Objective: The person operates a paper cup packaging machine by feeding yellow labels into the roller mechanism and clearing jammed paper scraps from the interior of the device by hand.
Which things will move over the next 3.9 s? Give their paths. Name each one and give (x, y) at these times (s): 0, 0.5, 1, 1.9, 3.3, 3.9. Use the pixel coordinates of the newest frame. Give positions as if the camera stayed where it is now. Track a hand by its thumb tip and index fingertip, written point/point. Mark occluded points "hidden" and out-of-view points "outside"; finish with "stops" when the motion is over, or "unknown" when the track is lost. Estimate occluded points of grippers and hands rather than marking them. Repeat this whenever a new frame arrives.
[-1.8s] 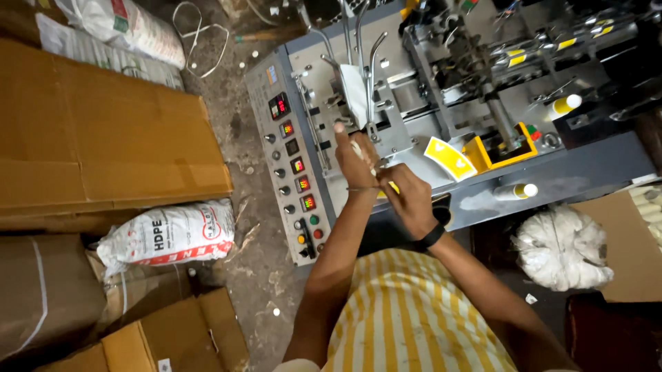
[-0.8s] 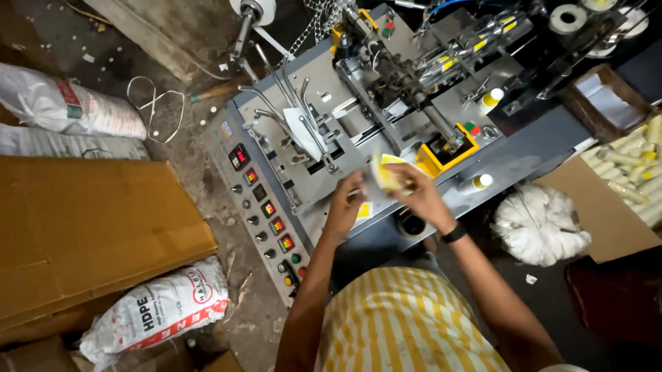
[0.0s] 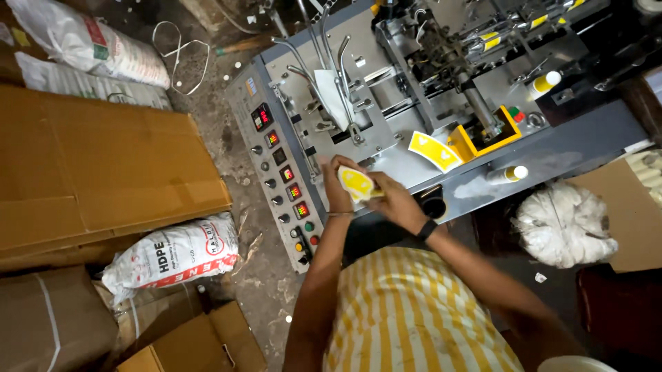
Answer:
small bunch of yellow cup blanks: hidden (431, 146) (362, 174) (376, 185) hidden hidden
left hand: (332, 159)/(355, 171) (369, 203)/(373, 181) (338, 153)/(359, 161) (371, 202)/(370, 186) (335, 163)/(358, 172) (373, 199)/(372, 175)
right hand: (365, 205)/(367, 177) (437, 166)/(439, 149) (376, 207)/(366, 173) (389, 193)/(387, 171) (372, 205)/(371, 181) (437, 167)/(439, 147)

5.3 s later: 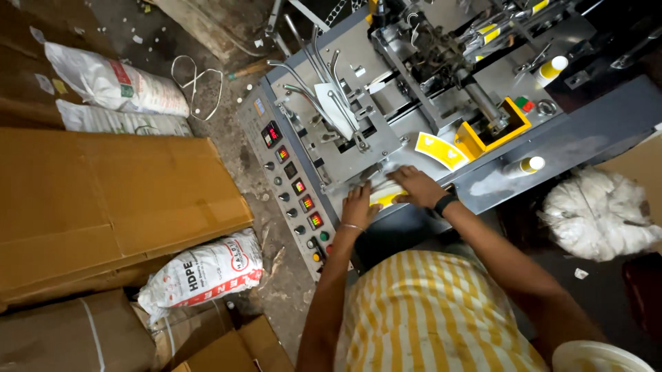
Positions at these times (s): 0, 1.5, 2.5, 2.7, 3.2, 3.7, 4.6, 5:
stack of yellow paper cup blanks: (385, 195) (364, 199) (378, 193) (378, 192) (329, 108) (322, 95) (327, 109) (327, 109)
left hand: (380, 207)/(370, 182) (373, 197)/(362, 182) (378, 203)/(373, 186) (376, 202)/(370, 184) (320, 203)/(303, 192) (281, 296)/(276, 288) (301, 340)/(299, 337) unknown
right hand: (395, 203)/(386, 177) (383, 215)/(367, 191) (391, 205)/(386, 173) (387, 202)/(389, 168) (362, 129)/(351, 121) (345, 106)/(334, 96) (379, 196)/(370, 186) (374, 204)/(368, 198)

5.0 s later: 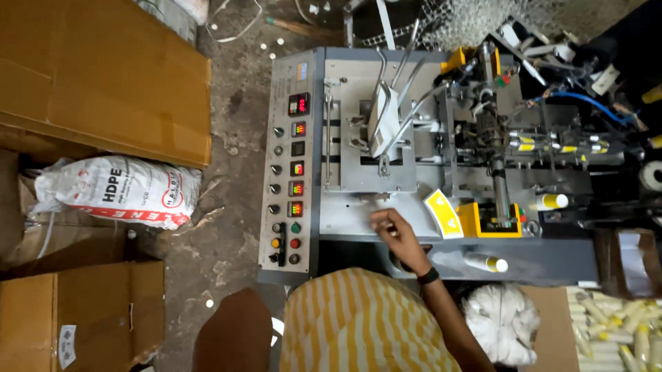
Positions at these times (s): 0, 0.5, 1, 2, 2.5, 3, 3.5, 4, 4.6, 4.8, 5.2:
stack of yellow paper cup blanks: hidden hidden hidden hidden hidden (447, 210) (398, 211) (376, 235) (379, 214) (390, 215) hidden
small bunch of yellow cup blanks: hidden hidden hidden hidden hidden hidden hidden hidden (449, 205) (458, 199) (393, 206)
right hand: (377, 228)/(373, 219) (422, 245)/(402, 244) (400, 272)/(376, 259) unknown

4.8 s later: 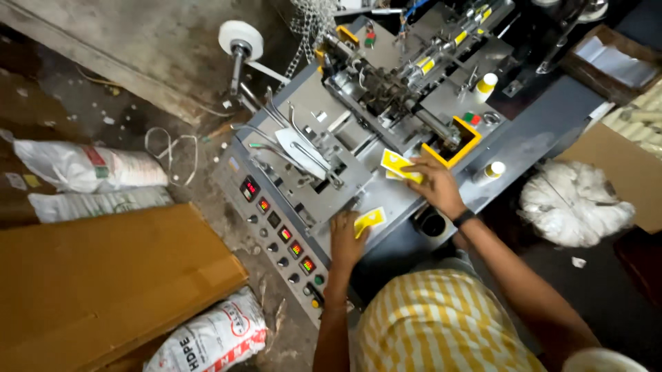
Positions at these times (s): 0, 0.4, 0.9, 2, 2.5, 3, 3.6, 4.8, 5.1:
small bunch of yellow cup blanks: (401, 166) (346, 222) (350, 230) hidden hidden hidden hidden hidden hidden
left hand: (368, 228)/(362, 213) (314, 204)/(339, 210) (326, 218)/(340, 220) (318, 208)/(337, 222) (388, 235)/(369, 216) (361, 231)/(353, 217) (356, 233)/(346, 211) (327, 180)/(322, 174) (321, 180)/(319, 178)
right hand: (410, 187)/(404, 171) (361, 243)/(354, 207) (361, 241)/(352, 217) (362, 238)/(361, 212) (379, 251)/(376, 242) (371, 254)/(356, 231) (368, 247)/(353, 226) (417, 191)/(419, 174) (422, 190)/(421, 172)

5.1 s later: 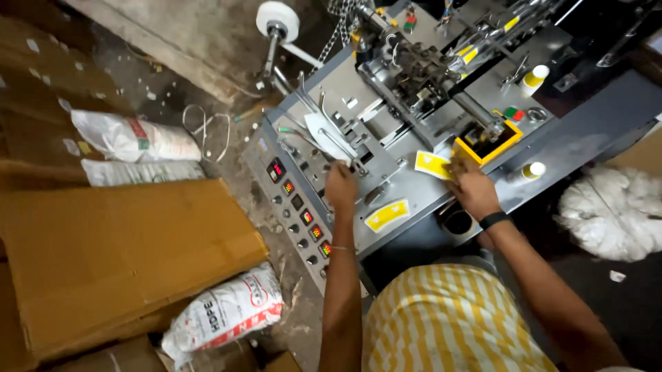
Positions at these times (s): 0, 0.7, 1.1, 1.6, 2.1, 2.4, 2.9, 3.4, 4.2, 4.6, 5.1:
small bunch of yellow cup blanks: (435, 165) (370, 216) (368, 218) hidden hidden hidden hidden hidden hidden hidden hidden
small bunch of yellow cup blanks: hidden hidden hidden (432, 167) (363, 210) (383, 233) (386, 208) hidden hidden hidden hidden
small bunch of yellow cup blanks: hidden hidden hidden hidden hidden hidden hidden (418, 174) (369, 216) hidden hidden
loose yellow cup blank: hidden hidden hidden hidden hidden hidden hidden hidden (433, 208) (415, 197) (435, 181)
left hand: (343, 167)/(342, 165) (347, 188)/(369, 208) (341, 207)/(358, 210) (387, 228)/(380, 205) (334, 193)/(358, 194) (380, 193)/(386, 212) (386, 223)/(382, 209) (391, 205)/(382, 188) (345, 202)/(363, 207) (387, 225)/(384, 211) (388, 223)/(384, 209)
right hand: (447, 184)/(448, 164) (373, 239)/(380, 213) (385, 229)/(378, 207) (443, 182)/(439, 165) (380, 236)/(368, 206) (380, 255)/(390, 245) (407, 206)/(396, 188) (420, 198)/(417, 173) (383, 231)/(381, 209) (427, 234)/(417, 201) (444, 197)/(439, 185)

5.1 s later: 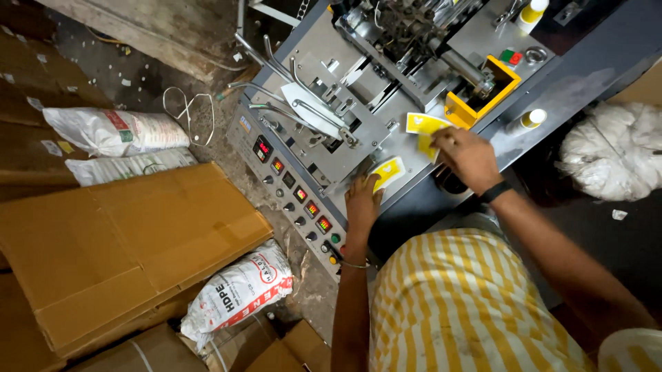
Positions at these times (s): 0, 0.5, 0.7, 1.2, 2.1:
small bunch of yellow cup blanks: hidden (429, 128) (429, 126) (423, 125) (360, 189)
left hand: (383, 191)/(378, 178) (384, 192)/(379, 178) (384, 192)/(379, 178) (388, 182)/(374, 162) (329, 180)/(350, 181)
right hand: (440, 160)/(434, 147) (446, 143)/(445, 130) (437, 145)/(438, 129) (429, 144)/(428, 128) (384, 197)/(374, 174)

